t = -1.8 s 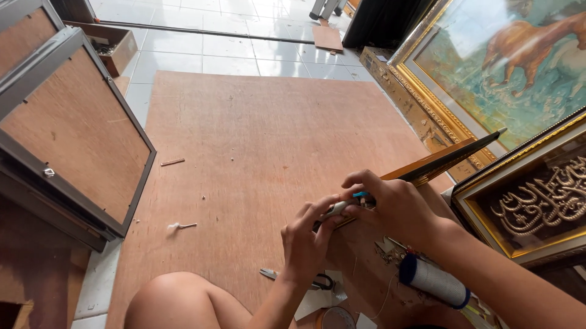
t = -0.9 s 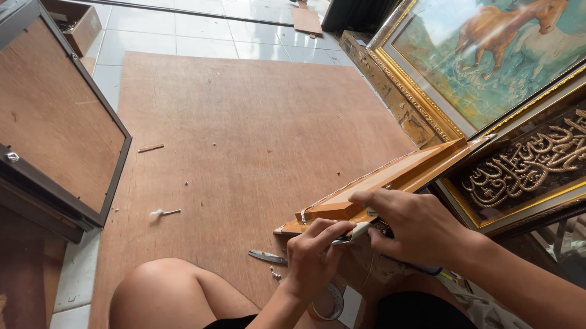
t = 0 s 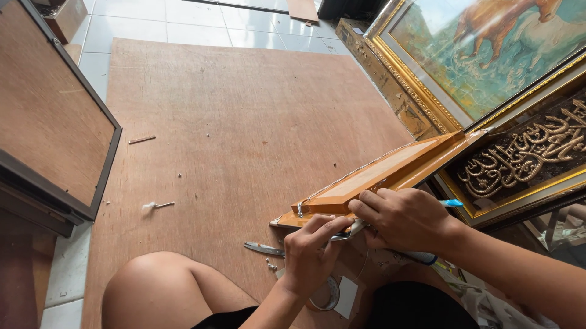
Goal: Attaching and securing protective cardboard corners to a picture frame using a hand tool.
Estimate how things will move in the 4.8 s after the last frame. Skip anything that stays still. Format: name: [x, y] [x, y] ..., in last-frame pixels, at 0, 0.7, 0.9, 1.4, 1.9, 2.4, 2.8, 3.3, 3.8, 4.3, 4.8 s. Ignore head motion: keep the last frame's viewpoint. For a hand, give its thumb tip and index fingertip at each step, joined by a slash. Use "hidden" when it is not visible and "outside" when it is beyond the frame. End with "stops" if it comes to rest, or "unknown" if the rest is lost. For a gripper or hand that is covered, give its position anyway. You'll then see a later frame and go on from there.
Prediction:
gold and black calligraphy picture frame: [385, 181] [387, 178] [386, 174] [384, 178] [383, 174] [395, 155] [370, 130] [361, 124] [371, 123] [372, 127] [373, 139]
blue and metal stapler: [374, 224] [376, 198] [370, 202] [367, 224] [362, 224] [356, 163] [339, 127] [335, 127] [327, 156] [329, 158] [334, 167]
cardboard corner protector: [353, 228] [356, 225] [355, 228] [353, 229] [348, 230] [334, 182] [311, 141] [308, 141] [308, 159] [312, 164] [317, 176]
left hand: [342, 237]/[350, 218] [342, 236]/[350, 216] [345, 236]/[351, 218] [339, 238]/[348, 216] [341, 236]/[341, 216] [327, 189]/[318, 182] [302, 150]/[297, 153] [294, 143]/[291, 145] [303, 151]/[303, 156] [301, 152]/[304, 153] [317, 186]/[310, 175]
right hand: [363, 226]/[361, 205] [373, 209]/[359, 187] [372, 223]/[348, 185] [366, 229]/[348, 206] [363, 229]/[350, 212] [348, 184]/[334, 148] [331, 142]/[333, 130] [328, 147]/[328, 130] [316, 163]/[298, 159] [316, 171]/[308, 161] [326, 183]/[321, 171]

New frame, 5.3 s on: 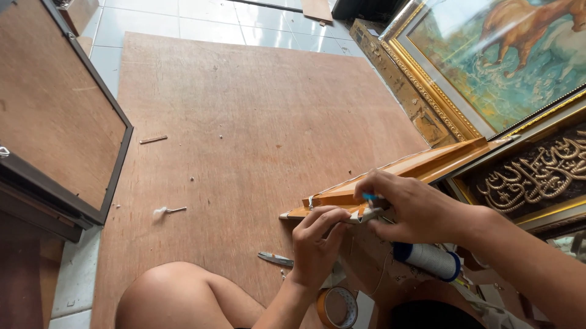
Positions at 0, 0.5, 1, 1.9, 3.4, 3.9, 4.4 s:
gold and black calligraphy picture frame: [403, 175] [398, 175] [399, 174] [392, 174] [395, 176] [438, 192] [429, 187]
blue and metal stapler: [374, 202] [363, 215] [365, 223] [359, 221] [370, 179] [379, 237] [353, 259]
cardboard corner protector: [364, 216] [360, 222] [358, 225] [356, 226] [364, 206] [384, 228] [329, 194]
left hand: [346, 225]/[349, 213] [348, 228]/[353, 214] [351, 226]/[353, 216] [347, 230]/[342, 226] [343, 218]/[342, 204] [363, 237]/[364, 230] [315, 205]/[313, 198]
right hand: [378, 224]/[362, 194] [370, 237]/[347, 202] [372, 232]/[358, 209] [368, 233]/[344, 212] [353, 216]/[354, 155] [377, 242]/[386, 231] [417, 220]/[460, 185]

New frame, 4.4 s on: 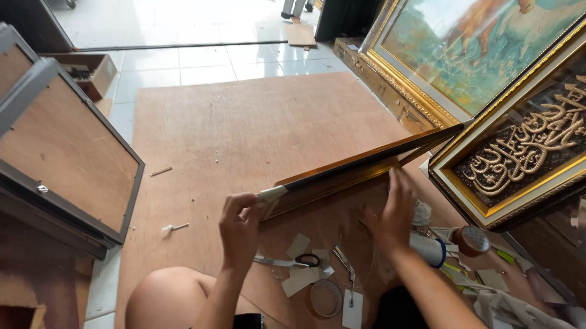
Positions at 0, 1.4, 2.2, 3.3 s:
gold and black calligraphy picture frame: [357, 175] [518, 64] outside outside
cardboard corner protector: [272, 195] outside hidden hidden
left hand: [262, 205]/[259, 200] [434, 64]/[388, 42] [561, 78]/[527, 54] [457, 181]/[445, 176]
right hand: [369, 206]/[392, 170] [561, 88]/[578, 98] outside [474, 191]/[472, 186]

